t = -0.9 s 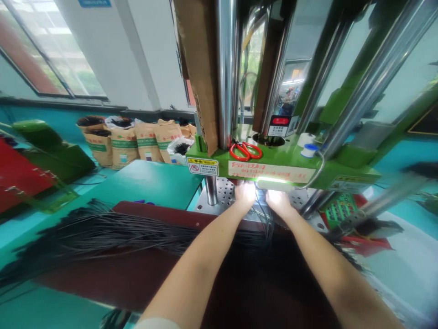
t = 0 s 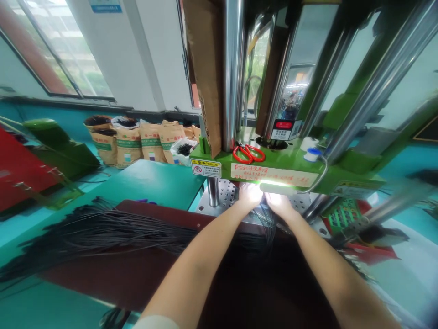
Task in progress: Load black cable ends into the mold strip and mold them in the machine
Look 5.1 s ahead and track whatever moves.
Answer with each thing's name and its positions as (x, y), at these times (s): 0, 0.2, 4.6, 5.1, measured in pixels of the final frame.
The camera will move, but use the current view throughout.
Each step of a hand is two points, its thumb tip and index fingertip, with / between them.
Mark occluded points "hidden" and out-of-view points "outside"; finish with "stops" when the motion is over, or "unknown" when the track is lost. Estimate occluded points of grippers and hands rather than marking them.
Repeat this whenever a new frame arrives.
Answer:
small bunch of black cables: (268, 219) (266, 220) (261, 215) (280, 238)
metal mold strip: hidden (260, 192) (249, 190) (259, 190)
right hand: (266, 192)/(264, 193) (264, 197)/(263, 194) (255, 191)/(248, 182) unknown

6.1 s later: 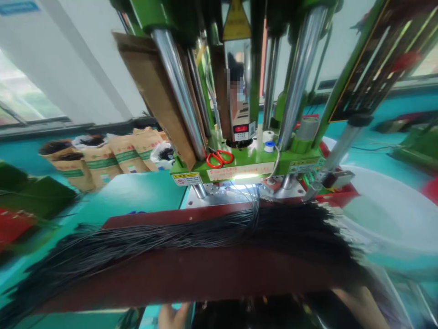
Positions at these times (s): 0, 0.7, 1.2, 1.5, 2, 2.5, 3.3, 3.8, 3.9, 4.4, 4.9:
small bunch of black cables: hidden hidden hidden hidden (275, 237) (299, 242) (291, 245) (299, 256) (303, 263) (296, 286) (302, 303)
left hand: (189, 292)/(182, 293) (189, 285)/(184, 284) (182, 306)/(176, 294) (250, 325)/(254, 299) (287, 262)/(285, 248) (291, 253)/(284, 260) (276, 233)/(275, 234) (276, 249)/(277, 252) (278, 263)/(278, 266) (302, 312)/(298, 316) (311, 283)/(314, 300)

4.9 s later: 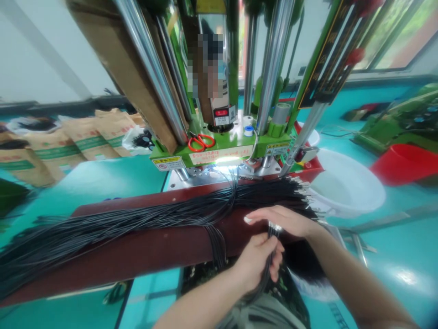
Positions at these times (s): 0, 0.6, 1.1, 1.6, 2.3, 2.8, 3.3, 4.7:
metal mold strip: hidden (248, 176) (253, 184) (266, 198) (270, 196) (262, 197) (262, 198) (256, 207)
small bunch of black cables: (271, 249) (244, 226) (243, 226) (258, 234) (255, 242) (256, 242) (255, 244) (253, 249)
left hand: (279, 233)/(281, 247) (251, 207)/(250, 214) (247, 206)/(250, 213) (276, 220)/(270, 226) (259, 207)/(260, 213) (274, 215)/(265, 222) (251, 205)/(252, 210) (255, 209)/(251, 225)
right hand: (263, 213)/(247, 219) (254, 179)/(250, 173) (266, 192)/(265, 193) (278, 210)/(271, 202) (281, 213)/(276, 203) (280, 216)/(273, 206) (278, 216)/(272, 208) (276, 223)/(267, 213)

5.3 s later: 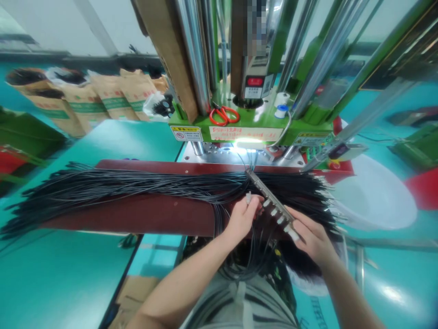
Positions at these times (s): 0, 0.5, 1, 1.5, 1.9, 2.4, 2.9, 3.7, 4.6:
metal mold strip: (272, 200) (270, 203) (270, 203) (271, 205) (269, 208) (268, 212) (265, 214) (269, 211) (290, 196)
small bunch of black cables: (259, 242) (258, 243) (255, 245) (253, 247) (253, 249) (254, 249) (251, 250) (254, 245) (267, 225)
left hand: (258, 196)/(263, 201) (262, 198)/(256, 216) (261, 199)/(250, 217) (243, 194)/(246, 207) (243, 196)/(241, 213) (249, 201)/(247, 219) (250, 202)/(245, 218) (252, 202)/(248, 218) (250, 193)/(247, 198)
right hand: (290, 222)/(282, 208) (291, 221)/(281, 210) (291, 220)/(282, 210) (292, 222)/(284, 211) (293, 223)/(283, 213) (293, 226)/(281, 215) (290, 231)/(278, 217) (292, 231)/(280, 216) (306, 211)/(296, 203)

